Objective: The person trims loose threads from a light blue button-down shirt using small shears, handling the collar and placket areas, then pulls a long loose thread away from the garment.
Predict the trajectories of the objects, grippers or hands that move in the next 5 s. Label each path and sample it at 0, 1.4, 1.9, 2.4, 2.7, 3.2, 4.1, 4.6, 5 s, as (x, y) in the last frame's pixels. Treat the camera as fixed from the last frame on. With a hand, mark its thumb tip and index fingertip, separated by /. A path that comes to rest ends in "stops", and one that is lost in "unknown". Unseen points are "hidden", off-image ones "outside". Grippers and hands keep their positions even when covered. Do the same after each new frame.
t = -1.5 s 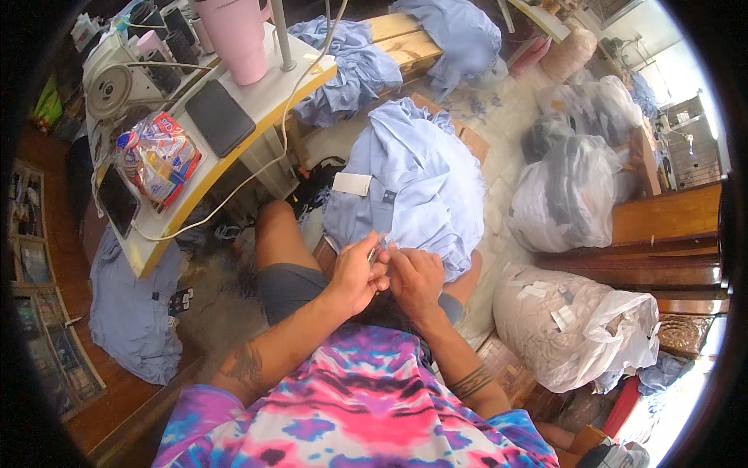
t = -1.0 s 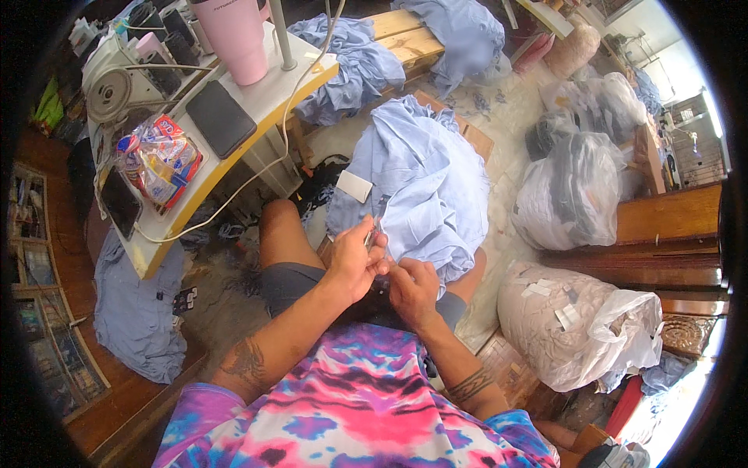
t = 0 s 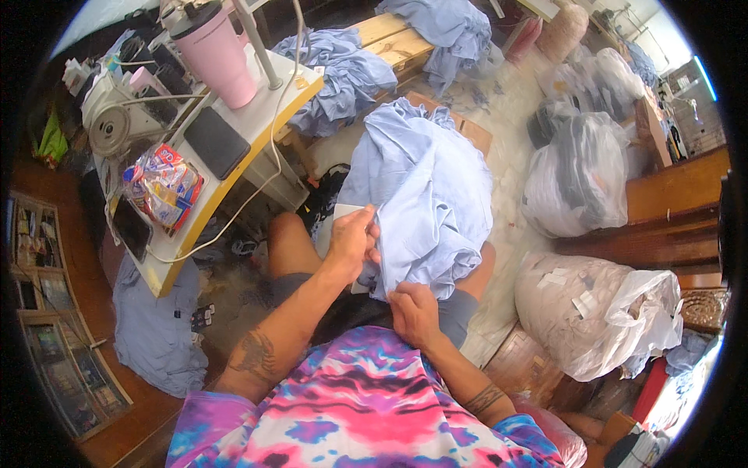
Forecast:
light blue button-down shirt: (418, 213) (398, 202) (384, 209) (397, 197) (420, 197) (418, 209) stops
small metal thread shears: (372, 222) (368, 225) (377, 235) (390, 173) (443, 218) (414, 254) (401, 255) stops
left hand: (369, 207)/(377, 216) (360, 211)/(367, 219) (368, 247)/(382, 232) (382, 186)/(402, 176) (434, 223)/(448, 216) (409, 260)/(416, 252) (397, 239)/(413, 239) (397, 236)/(415, 236) (395, 239)/(407, 250)
right hand: (392, 301)/(392, 295) (393, 266)/(388, 254) (380, 190)/(365, 181) (403, 115)/(425, 123) (488, 201)/(492, 213) (453, 201)/(467, 199) (410, 256)/(420, 243) (411, 246)/(420, 239) (414, 262)/(416, 258)

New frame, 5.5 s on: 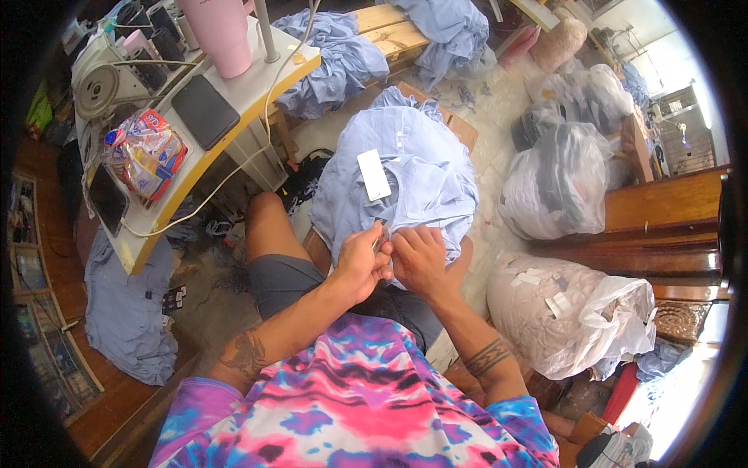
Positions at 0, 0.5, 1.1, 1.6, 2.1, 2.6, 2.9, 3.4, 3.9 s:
left hand: (375, 224)/(386, 236) (368, 225)/(385, 229) (380, 245)/(393, 239) (381, 241)/(395, 238) (384, 244)/(397, 238) (383, 237)/(397, 239) (380, 227)/(390, 239) (381, 223)/(396, 228) (378, 221)/(392, 228)

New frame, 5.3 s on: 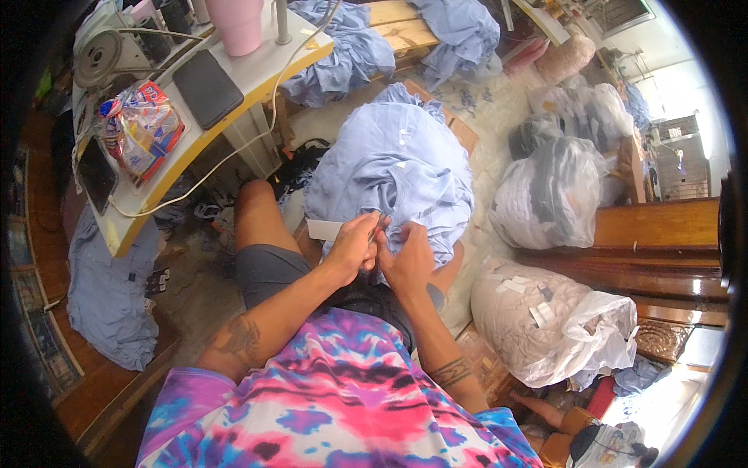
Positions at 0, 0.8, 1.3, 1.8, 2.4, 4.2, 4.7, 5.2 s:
small metal thread shears: (378, 229) (388, 226) (389, 227) (390, 229) (391, 230) (387, 208) (383, 219) (380, 216)
left hand: (372, 215)/(388, 224) (384, 212)/(398, 215) (385, 215)/(400, 214) (388, 217)/(403, 216) (390, 215)/(402, 222) (382, 200)/(388, 208) (378, 218)/(391, 215) (375, 204)/(394, 204)
right hand: (384, 237)/(405, 231) (398, 232)/(407, 231) (401, 234)/(409, 230) (401, 235)/(408, 229) (399, 235)/(407, 229) (399, 258)/(398, 248) (415, 220)/(426, 197) (420, 194)/(424, 188)

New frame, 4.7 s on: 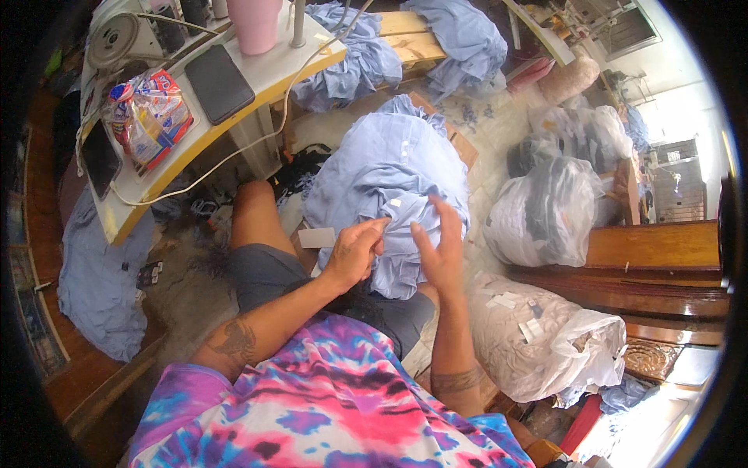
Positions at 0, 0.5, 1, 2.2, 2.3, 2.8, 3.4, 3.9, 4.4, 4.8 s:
small metal thread shears: (381, 227) (378, 224) (356, 215) (378, 227) (378, 228) (375, 226) (366, 210) (357, 218) (408, 208) (411, 219)
left hand: (376, 226)/(389, 223) (374, 211)/(393, 213) (361, 219)/(365, 223) (385, 234)/(383, 236) (385, 234)/(383, 236) (383, 229)/(381, 232) (374, 213)/(378, 215) (370, 221)/(369, 228) (409, 219)/(405, 218) (407, 228)/(402, 221)
right hand: (412, 229)/(424, 208) (419, 204)/(423, 199) (377, 223)/(394, 216) (398, 227)/(397, 223) (398, 227)/(396, 223) (392, 228)/(389, 225) (390, 234)/(386, 234) (392, 237)/(386, 234) (426, 211)/(406, 213) (428, 211)/(411, 212)

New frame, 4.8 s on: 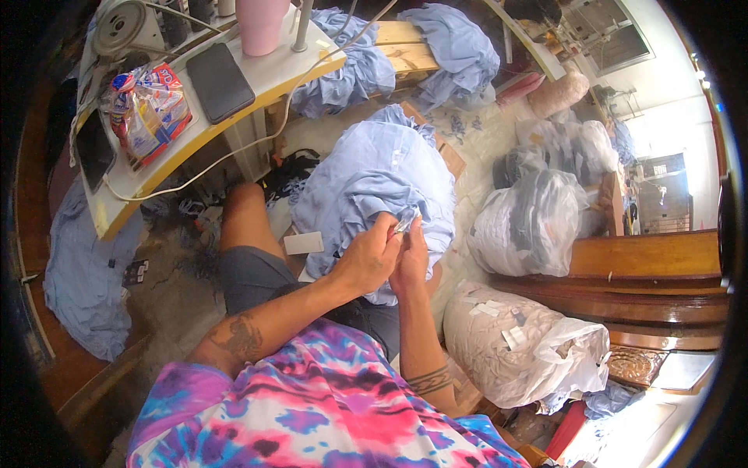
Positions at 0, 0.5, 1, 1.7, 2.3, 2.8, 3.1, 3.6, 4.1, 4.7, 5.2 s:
small metal thread shears: (401, 227) (396, 228) (397, 225) (381, 219) (381, 220) (380, 220) (378, 215) (373, 191) (392, 187) (395, 209) (397, 209)
left hand: (397, 235)/(392, 229) (394, 236)/(388, 231) (394, 234)/(387, 228) (382, 226)/(377, 222) (382, 228)/(385, 217) (382, 230)/(389, 215) (381, 223)/(388, 212) (385, 200)/(381, 207) (402, 197)/(396, 202) (400, 218)/(405, 202) (402, 223)/(407, 210)
right hand: (417, 220)/(400, 219) (417, 220)/(401, 220) (415, 219)/(397, 221) (402, 218)/(382, 233) (395, 226)/(382, 238) (397, 224)/(378, 239) (393, 225)/(381, 242) (411, 221)/(396, 228) (415, 214)/(399, 230) (417, 209)/(398, 219) (415, 213)/(394, 219)

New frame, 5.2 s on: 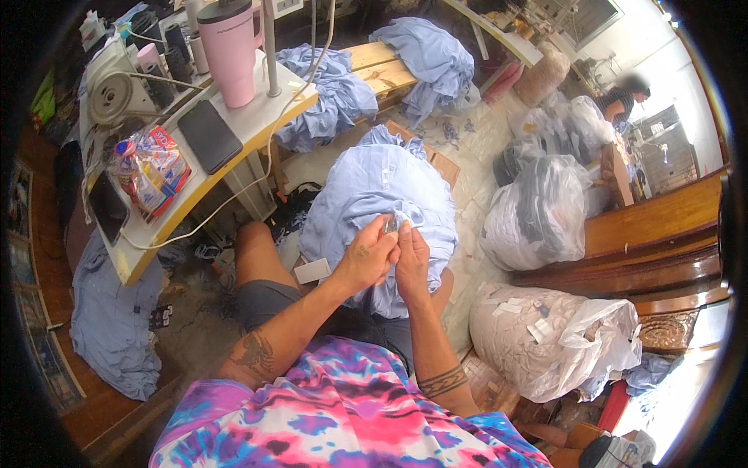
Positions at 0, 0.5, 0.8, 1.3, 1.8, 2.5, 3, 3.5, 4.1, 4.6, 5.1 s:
small metal thread shears: (389, 225) (388, 223) (388, 223) (387, 226) (381, 227) (360, 226) (323, 222) (328, 232) (328, 238) (312, 240) (324, 235)
left hand: (394, 236)/(400, 224) (393, 235)/(397, 221) (390, 235)/(396, 213) (389, 237)/(389, 216) (387, 234)/(395, 213) (370, 208)/(383, 200) (339, 227)/(337, 228) (338, 242)/(336, 233) (344, 238)/(338, 239) (331, 239)/(328, 242) (346, 235)/(340, 235)
right hand: (407, 225)/(389, 234) (403, 227)/(388, 238) (401, 227)/(384, 238) (401, 225)/(384, 237) (398, 230)/(386, 246) (401, 241)/(397, 244) (430, 182)/(434, 181) (399, 229)/(400, 232) (389, 242)/(398, 236) (442, 241)/(455, 240) (412, 217)/(416, 221)

